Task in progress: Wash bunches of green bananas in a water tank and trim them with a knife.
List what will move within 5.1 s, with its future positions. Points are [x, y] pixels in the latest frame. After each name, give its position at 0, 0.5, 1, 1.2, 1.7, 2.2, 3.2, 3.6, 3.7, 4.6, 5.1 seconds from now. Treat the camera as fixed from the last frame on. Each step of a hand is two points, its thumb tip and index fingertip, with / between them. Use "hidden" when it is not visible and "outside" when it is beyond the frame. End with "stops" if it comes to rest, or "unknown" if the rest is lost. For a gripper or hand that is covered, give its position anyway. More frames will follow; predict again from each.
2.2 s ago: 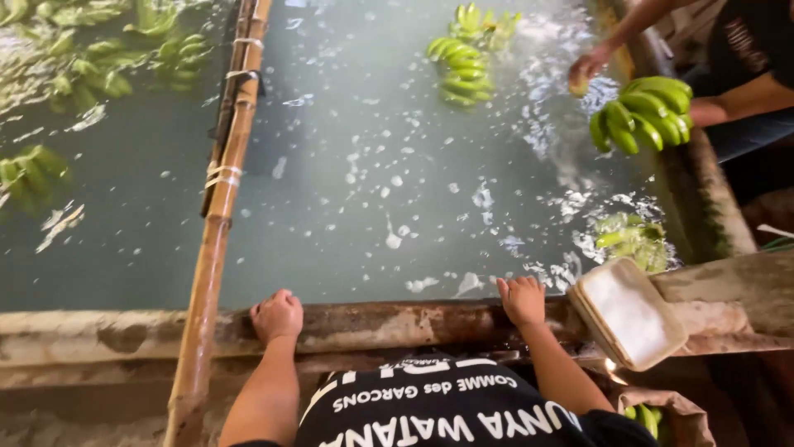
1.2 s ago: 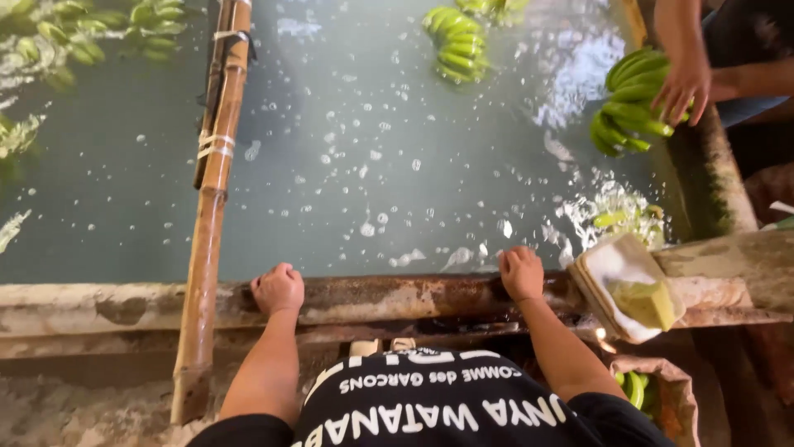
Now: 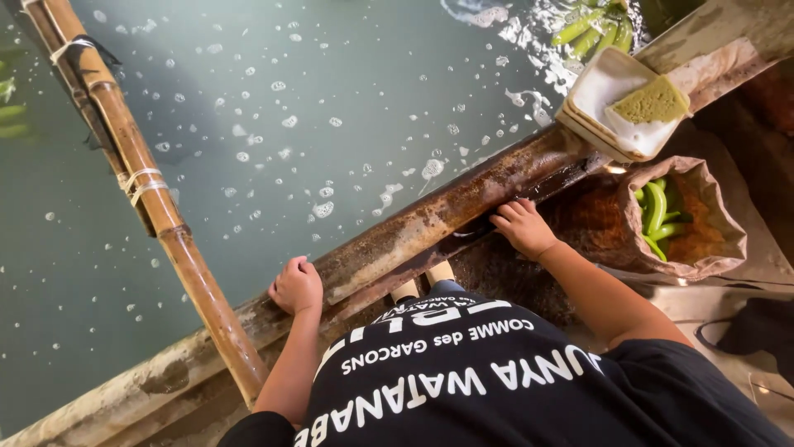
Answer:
curved knife with dark handle: hidden [507, 115] [504, 131] [496, 124] [487, 121] [484, 122] [487, 133] [500, 137] [505, 128] hidden hidden
large green banana bunch: outside outside outside outside outside outside [347, 56] [346, 64] [341, 56] [283, 32] [301, 73]
left hand: [303, 262]/[304, 260] [324, 244]/[323, 246] [346, 78]/[350, 87] [351, 38]/[355, 61] [332, 26]/[324, 59] [346, 23]/[324, 43] [379, 139]/[377, 143] [328, 147]/[342, 161] [321, 150]/[338, 158] [327, 144]/[345, 123] [313, 147]/[333, 121]
right hand: [498, 232]/[492, 217] [518, 128]/[522, 115] [512, 138]/[516, 130] [503, 130]/[507, 121] [493, 127]/[497, 117] [488, 124]/[492, 115] [494, 138]/[499, 129] [505, 139]/[510, 132] [511, 139]/[513, 127] [492, 225]/[478, 215] [390, 92]/[387, 82]

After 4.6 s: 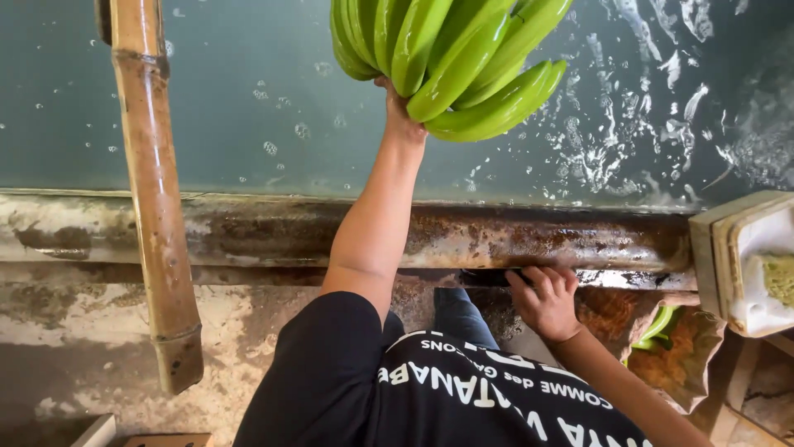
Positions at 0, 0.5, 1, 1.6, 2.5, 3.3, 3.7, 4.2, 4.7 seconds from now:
large green banana bunch: [453, 56] [420, 52] [446, 40] [432, 37] [452, 33] [471, 65] [484, 79] [480, 85] [442, 88]
single green banana: hidden hidden hidden hidden hidden hidden [496, 70] [721, 241] [718, 343]
left hand: [380, 69]/[415, 50] [362, 68]/[402, 42] [365, 59]/[420, 33] [392, 53]/[417, 47] [482, 87]/[463, 68] [407, 118]/[411, 114] [412, 129]/[411, 108] [389, 109]/[383, 115] [388, 99]/[392, 107]
right hand: [519, 280]/[512, 266] [508, 80]/[509, 57] [579, 96]/[559, 119] [491, 144]/[485, 139] [554, 94]/[542, 99] [414, 104]/[433, 79] [512, 76]/[488, 81] [730, 277]/[727, 249] [749, 350]/[758, 357]

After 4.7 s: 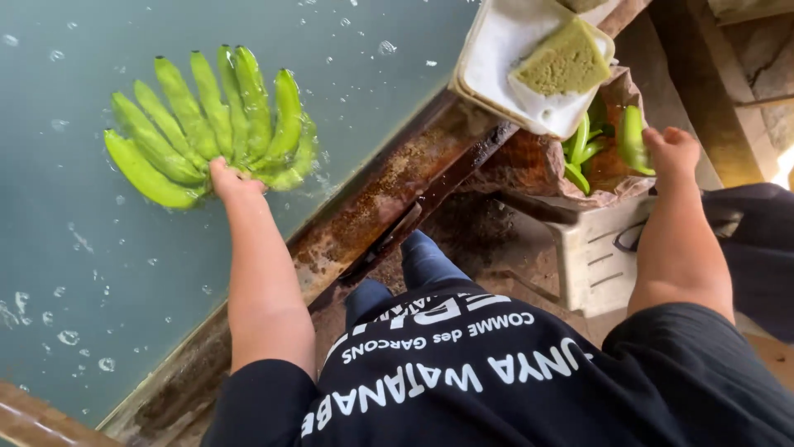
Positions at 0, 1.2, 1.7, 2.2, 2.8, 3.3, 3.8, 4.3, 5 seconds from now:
large green banana bunch: [213, 130] [129, 120] [167, 137] [180, 143] [114, 121] [60, 193] [148, 171] [112, 181] [50, 230]
yellow-green sponge: [562, 61] [562, 61] [587, 57] [607, 54] stops
left hand: [221, 155]/[235, 155] [216, 137]/[218, 130] [245, 140]/[252, 141] [243, 154]/[260, 155] [235, 117]/[239, 116] [263, 117]/[242, 104] [280, 110]/[267, 97] [258, 116]/[244, 109] [144, 228]/[155, 227]
right hand: [659, 128]/[671, 127] [590, 30]/[581, 25] unknown

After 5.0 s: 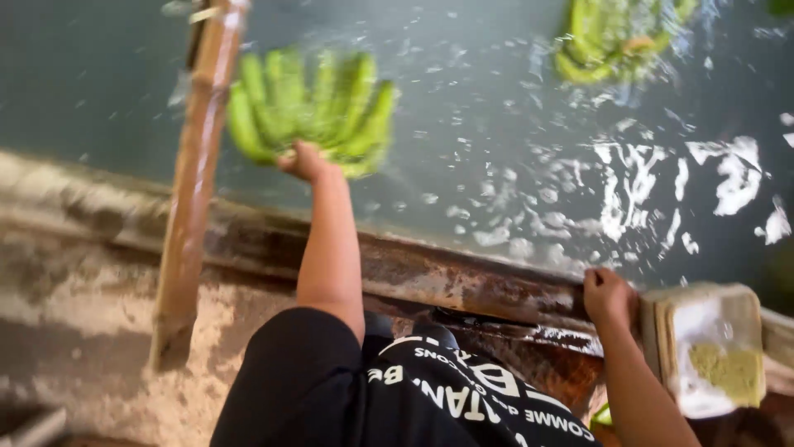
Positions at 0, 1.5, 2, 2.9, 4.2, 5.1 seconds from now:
curved knife with dark handle: hidden hidden hidden hidden [460, 134] [488, 160]
large green banana bunch: [310, 112] [204, 85] [204, 85] [204, 85] [204, 85] hidden
green banana bunch: [618, 37] [518, 128] [481, 137] [460, 114] [414, 126] [416, 149]
left hand: [305, 140]/[307, 144] [499, 112]/[484, 118] [430, 102]/[445, 109] [436, 95]/[439, 99] [369, 125]/[354, 104] [384, 131]/[374, 101]
right hand: [588, 270]/[591, 270] [577, 256]/[578, 258] [586, 254]/[586, 255] [591, 264]/[591, 267] [471, 143]/[471, 150] [501, 171]/[498, 174]

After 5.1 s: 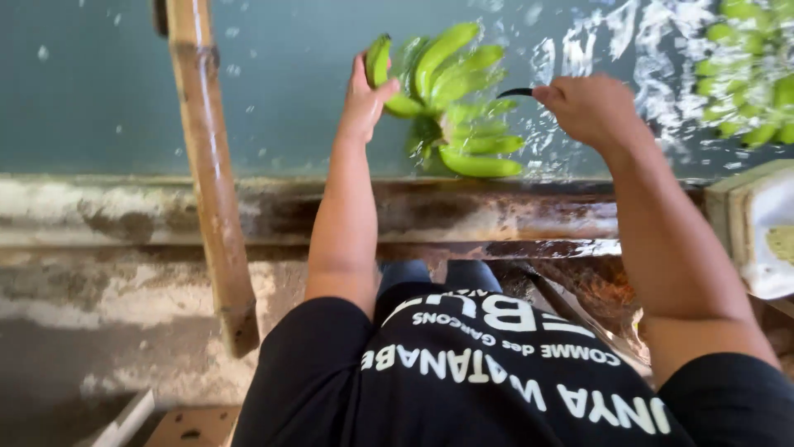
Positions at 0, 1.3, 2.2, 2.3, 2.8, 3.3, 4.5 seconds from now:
curved knife with dark handle: [527, 92] hidden outside outside [762, 104] hidden [716, 426]
green banana bunch: [457, 102] [358, 60] outside stops
fan-shaped green banana bunch: [752, 75] [752, 75] [752, 75] [752, 75] [752, 75] [752, 75] [594, 104]
left hand: [398, 82]/[380, 48] [361, 119]/[363, 102] [391, 145]/[391, 135] [394, 146]/[394, 136] [403, 139]/[401, 131] [646, 169]/[656, 161] [531, 91]/[527, 89]
right hand: [545, 102]/[540, 106] [686, 241]/[680, 230] outside outside [752, 111]/[766, 94] outside [694, 427]/[691, 431]

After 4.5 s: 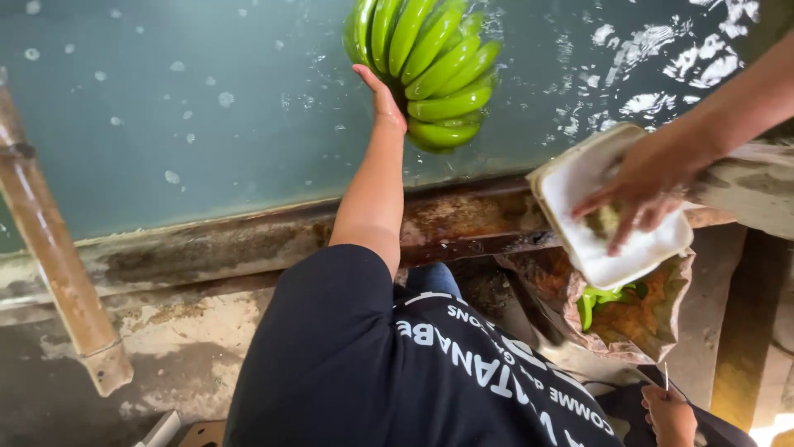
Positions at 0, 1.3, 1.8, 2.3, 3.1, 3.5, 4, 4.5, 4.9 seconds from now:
curved knife with dark handle: [666, 382] [497, 218] [483, 204] [476, 206] [468, 196] [465, 197] [464, 197] [471, 187] [477, 184]
fan-shaped green banana bunch: [424, 65] [256, 64] [270, 78] [260, 84] [277, 78] [276, 88] [254, 69] [254, 81] [273, 72]
left hand: [353, 67]/[381, 62] [171, 77]/[218, 50] [179, 81]/[230, 65] [179, 65]/[233, 65] [207, 48]/[253, 60] [206, 101]/[248, 87] [269, 83]/[251, 71] [289, 121]/[290, 113] [292, 75]/[278, 66]
right hand: [642, 385]/[642, 389] [474, 232]/[498, 222] [464, 219]/[486, 210] [458, 218]/[480, 212] [450, 209]/[472, 200] [452, 214]/[468, 202] [449, 211]/[466, 202] [457, 200]/[470, 201] [458, 200]/[472, 201]

